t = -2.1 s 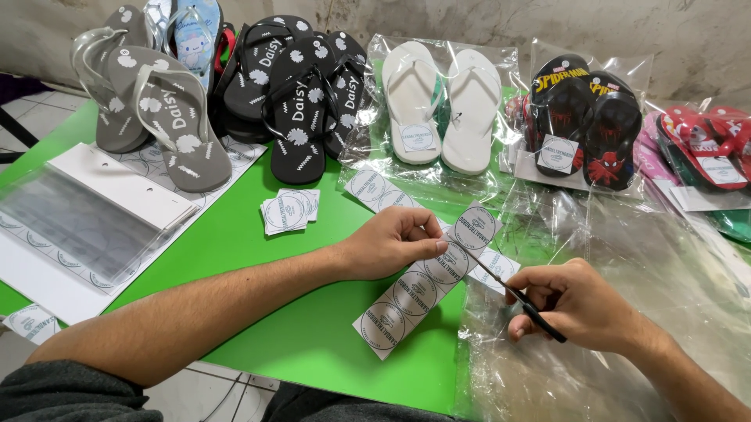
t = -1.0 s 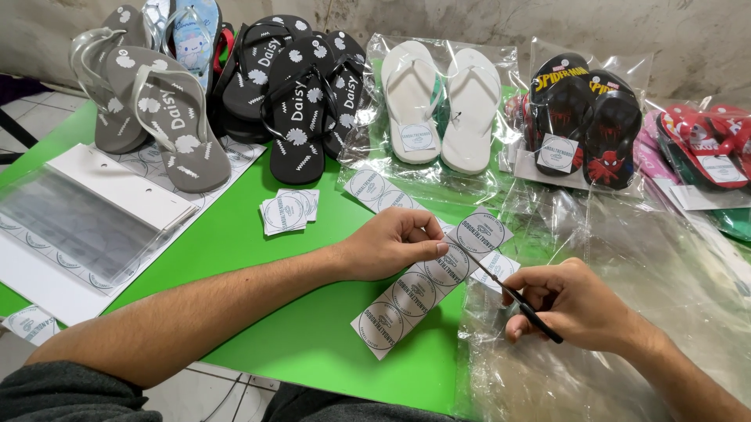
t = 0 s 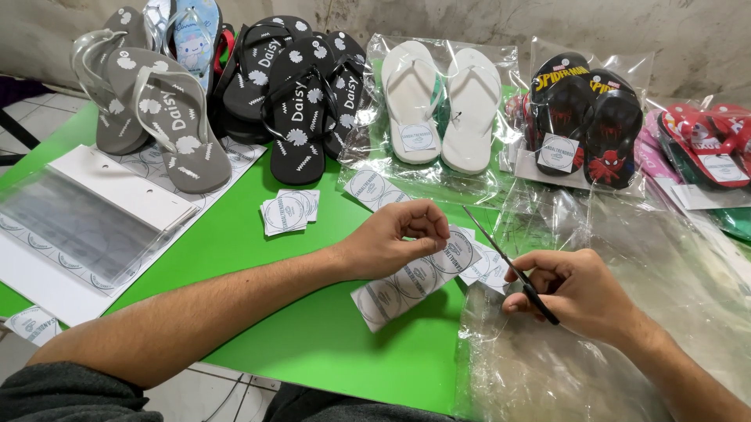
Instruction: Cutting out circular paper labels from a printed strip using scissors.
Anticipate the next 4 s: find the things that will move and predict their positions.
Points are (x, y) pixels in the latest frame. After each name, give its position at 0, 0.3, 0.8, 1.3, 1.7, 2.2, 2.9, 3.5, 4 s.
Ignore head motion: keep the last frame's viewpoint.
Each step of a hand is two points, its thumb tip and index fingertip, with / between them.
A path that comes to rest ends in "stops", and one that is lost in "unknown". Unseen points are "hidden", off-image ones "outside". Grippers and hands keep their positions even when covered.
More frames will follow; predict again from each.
black-handled scissors: (521, 278) (527, 270) (529, 258) (521, 271) (532, 242) (532, 256) (525, 290) stops
printed paper label strip: (417, 279) (423, 268) (437, 239) (431, 231) (425, 222) (425, 222) (430, 225) (433, 237) (429, 239)
left hand: (442, 245)/(446, 239) (437, 246)/(459, 216) (443, 236)/(433, 220) (440, 217)/(428, 210) (431, 197)/(418, 207) (430, 195)/(416, 208) (438, 216)/(423, 201) (446, 226)/(439, 228) (442, 226)/(436, 230)
right hand: (502, 308)/(509, 286) (508, 299)/(512, 267) (515, 290)/(516, 262) (517, 295)/(510, 271) (538, 270)/(527, 242) (524, 276)/(521, 247) (514, 326)/(516, 300) (519, 328)/(520, 311) (524, 326)/(524, 314)

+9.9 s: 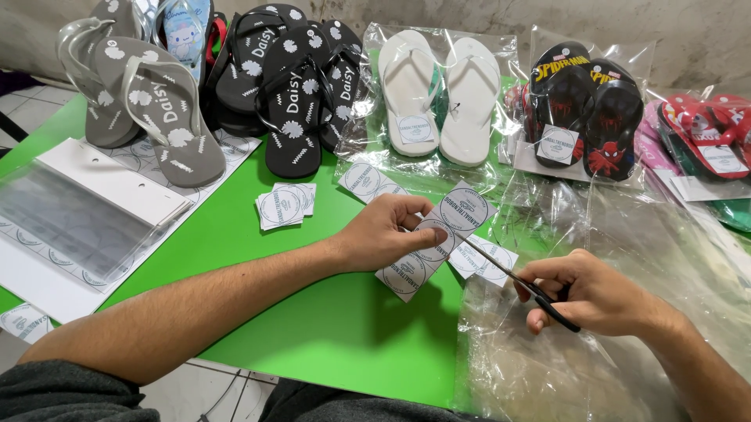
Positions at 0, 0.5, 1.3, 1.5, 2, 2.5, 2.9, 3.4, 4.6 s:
left hand: (446, 235)/(441, 240) (445, 235)/(445, 238) (446, 236)/(425, 243) (449, 240)/(420, 244) (447, 239)/(416, 242) (447, 240)/(412, 240) (447, 240)/(409, 238) (447, 241)/(405, 235) (446, 247)/(428, 252)

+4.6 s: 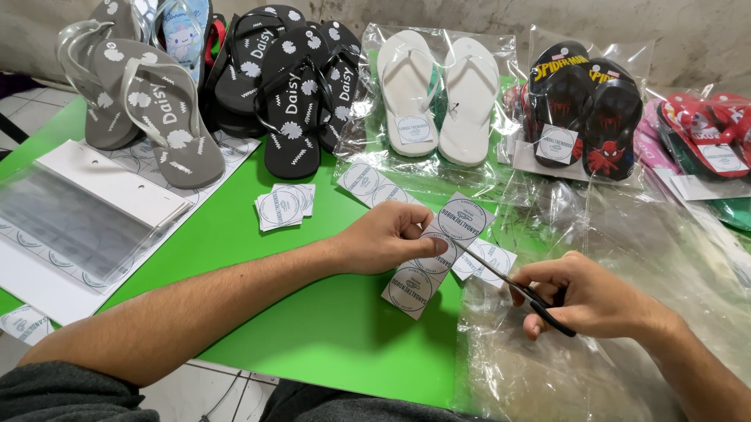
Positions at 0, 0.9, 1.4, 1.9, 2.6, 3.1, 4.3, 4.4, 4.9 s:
left hand: (446, 247)/(427, 252) (445, 248)/(409, 245) (443, 242)/(411, 246) (445, 247)/(415, 251) (447, 248)/(407, 246) (446, 247)/(412, 251) (446, 243)/(419, 255) stops

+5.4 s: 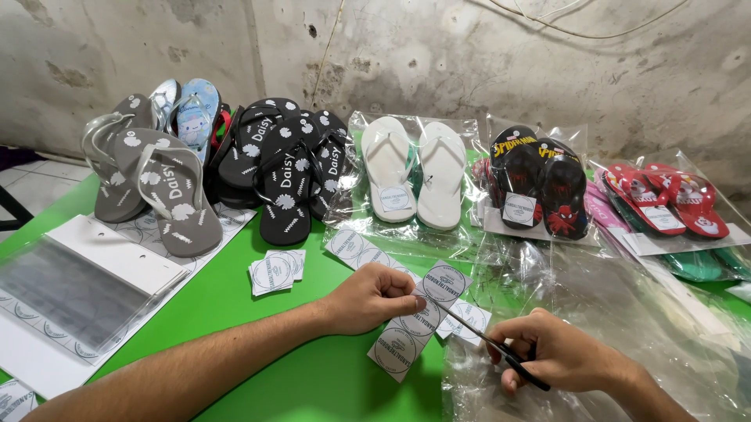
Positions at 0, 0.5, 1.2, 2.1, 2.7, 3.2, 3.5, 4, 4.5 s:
right hand: (489, 385)/(502, 369) (490, 385)/(497, 371) (487, 387)/(502, 370) (494, 381)/(500, 370) (494, 378)/(499, 371) (493, 372)/(500, 370) (507, 363)/(502, 370) (494, 373)/(502, 365) (486, 383)/(493, 366)

